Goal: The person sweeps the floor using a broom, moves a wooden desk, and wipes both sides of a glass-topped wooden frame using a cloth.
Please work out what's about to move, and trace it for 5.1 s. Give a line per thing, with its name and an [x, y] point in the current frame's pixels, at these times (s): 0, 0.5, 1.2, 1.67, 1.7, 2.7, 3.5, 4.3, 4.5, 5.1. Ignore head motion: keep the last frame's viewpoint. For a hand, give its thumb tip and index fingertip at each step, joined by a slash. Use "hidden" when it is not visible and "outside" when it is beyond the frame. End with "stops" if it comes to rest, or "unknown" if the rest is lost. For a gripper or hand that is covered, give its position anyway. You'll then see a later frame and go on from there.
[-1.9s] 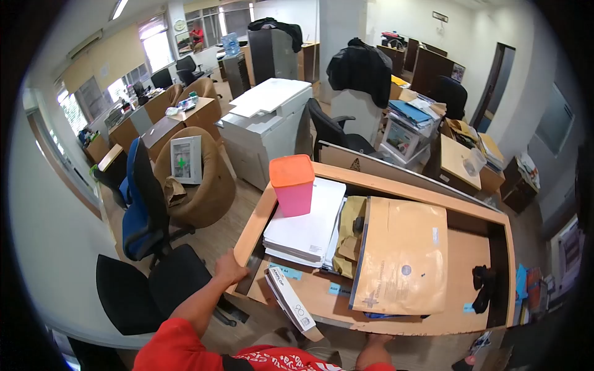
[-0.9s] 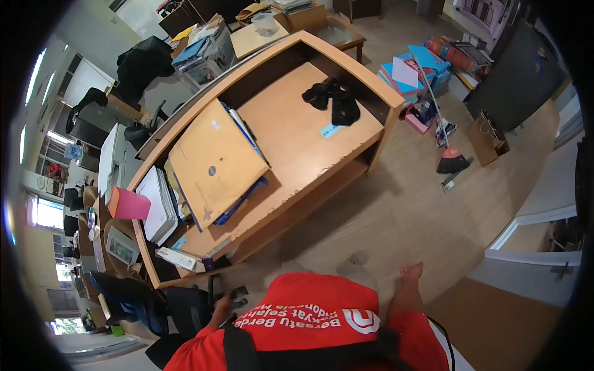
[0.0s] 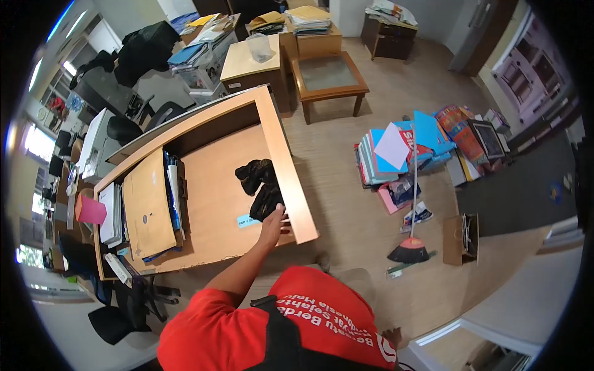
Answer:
light wooden reception desk: [200, 190] [200, 190] [200, 190] [200, 190] [200, 190] [200, 190] [200, 190] [200, 190] [205, 224] [211, 227]
left hand: [279, 205]/[289, 210] [266, 241]/[280, 241] [296, 253]/[295, 265] [316, 266]/[313, 265] [322, 268]/[315, 262] [298, 257]/[303, 250] [288, 251]/[296, 244] [285, 281]/[294, 275] [287, 285]/[296, 279] [296, 302]/[297, 291]
right hand: [401, 324]/[394, 324] [420, 171]/[415, 178] [280, 104]/[269, 92] [267, 88]/[264, 89] [273, 89]/[272, 91] [267, 115]/[265, 117] [258, 127]/[257, 128] [279, 145]/[278, 144] [284, 148]/[283, 147] [291, 145]/[289, 145]

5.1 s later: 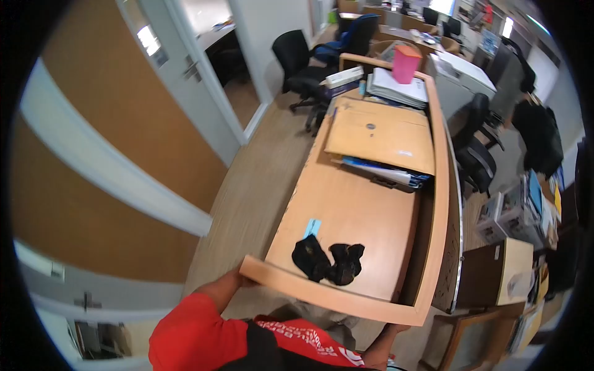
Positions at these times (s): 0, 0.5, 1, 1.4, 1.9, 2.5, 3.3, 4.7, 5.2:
large metal-edged wooden board: [450, 223] [450, 223] [450, 223] [442, 222] [444, 206] [450, 197] [451, 201] [430, 195] [428, 200]
left hand: [256, 257]/[267, 263] [259, 314]/[262, 317] [268, 309]/[264, 307] [286, 276]/[255, 268] [365, 284]/[351, 272] [363, 285]/[348, 273] [480, 249]/[467, 230] [450, 244]/[446, 247] [448, 239]/[443, 240]
right hand: [411, 311]/[412, 308] [416, 312]/[410, 308] [428, 324]/[428, 323] [433, 312]/[447, 308] [443, 307]/[448, 295] [457, 279]/[467, 261] [424, 301]/[439, 287] [423, 309]/[439, 287] [425, 303]/[441, 280]

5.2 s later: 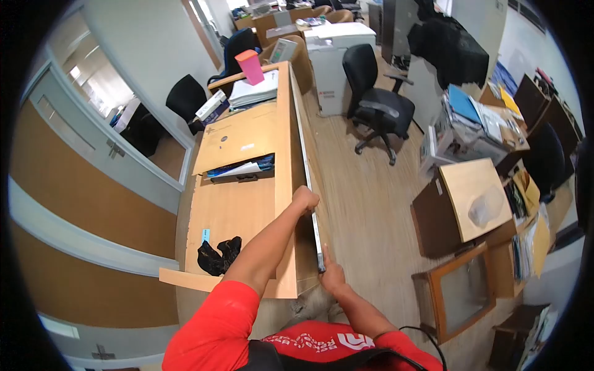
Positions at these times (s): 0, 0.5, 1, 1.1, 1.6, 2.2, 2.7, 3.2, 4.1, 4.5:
large metal-edged wooden board: [311, 172] [315, 181] [317, 178] [318, 179] [317, 180] [318, 224] stops
left hand: [314, 202]/[311, 205] [312, 208]/[308, 208] [327, 234]/[316, 195] [322, 245]/[310, 206] [301, 249]/[293, 217] [306, 253]/[304, 222] [289, 279]/[287, 245] [297, 340]/[312, 324] [244, 343]/[258, 333] [212, 332]/[221, 322]
right hand: [322, 273]/[329, 245] [317, 279]/[324, 253] [321, 274]/[323, 248] [323, 274]/[325, 249] [318, 280]/[314, 253] [362, 299]/[367, 289] [321, 349]/[329, 342] outside/[320, 370] outside outside

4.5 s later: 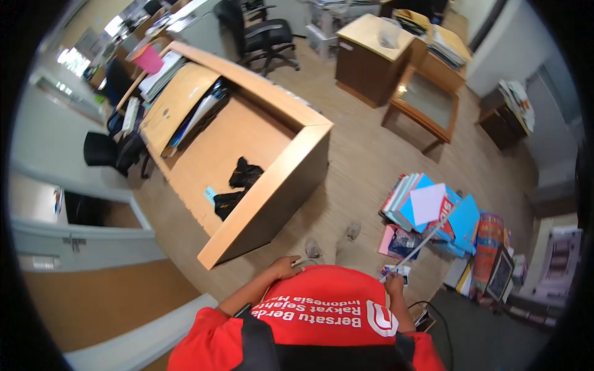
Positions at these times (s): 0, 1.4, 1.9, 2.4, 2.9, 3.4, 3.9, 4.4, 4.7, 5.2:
left hand: [304, 270]/[299, 256] [351, 183]/[342, 171] [336, 218]/[326, 211] [307, 259]/[302, 247] [307, 250]/[302, 235] [257, 189]/[248, 178] [204, 186]/[201, 186] [207, 177]/[205, 178] [219, 170]/[217, 170] [222, 173]/[219, 173]
right hand: [387, 274]/[389, 274] [391, 273]/[392, 273] [426, 251]/[423, 255] [413, 278]/[414, 278] [375, 216]/[373, 207] [502, 263]/[503, 268] [527, 251]/[516, 278] [486, 247]/[467, 259] [473, 247]/[450, 246] [487, 254]/[471, 249]

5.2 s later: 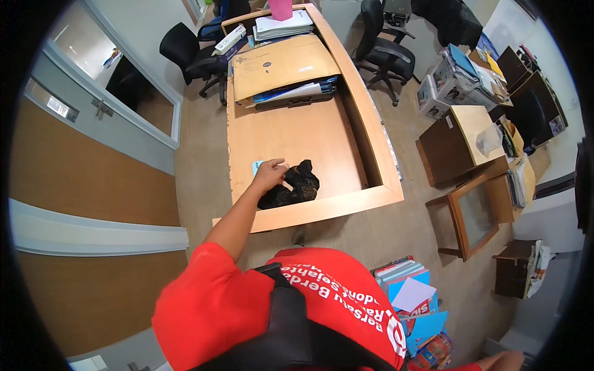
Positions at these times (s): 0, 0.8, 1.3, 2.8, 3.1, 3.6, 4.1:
black cloth: [295, 186] [294, 182] [329, 137] [500, 252] [512, 249] [526, 249] [525, 249]
left hand: [289, 167]/[285, 162] [295, 200]/[303, 188] [315, 144]/[325, 135] [494, 204]/[493, 198] [505, 187]/[502, 182] [503, 201]/[498, 194] [494, 238]/[486, 232]
right hand: outside [455, 233]/[450, 214] [402, 215]/[415, 195] [510, 252]/[506, 248] [523, 252]/[519, 251] [534, 252]/[532, 245] [534, 246]/[530, 244]

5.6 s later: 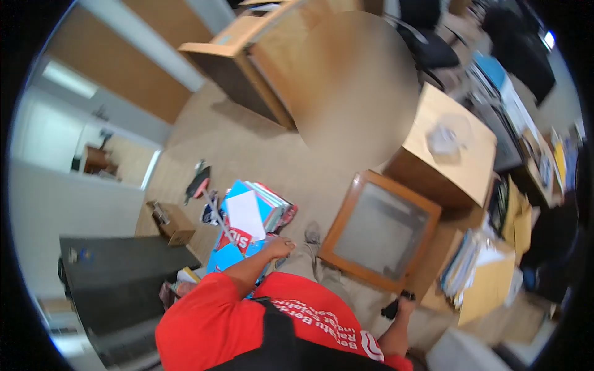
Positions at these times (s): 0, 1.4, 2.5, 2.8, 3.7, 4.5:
black cloth: [396, 305] [415, 257] [394, 219] [338, 154] [209, 65] [161, 59]
glass-topped wooden table: [381, 231] [381, 225] [271, 184] [213, 160] [156, 128] [128, 98]
left hand: [295, 246]/[291, 242] [347, 202]/[338, 212] [206, 169]/[209, 186] [157, 186]/[166, 193] [133, 208]/[144, 209] [107, 145]/[113, 148]
right hand: [404, 293]/[406, 294] [425, 243]/[418, 246] [400, 187]/[397, 193] [330, 121]/[332, 128] [194, 59]/[199, 64] [153, 54]/[158, 56]

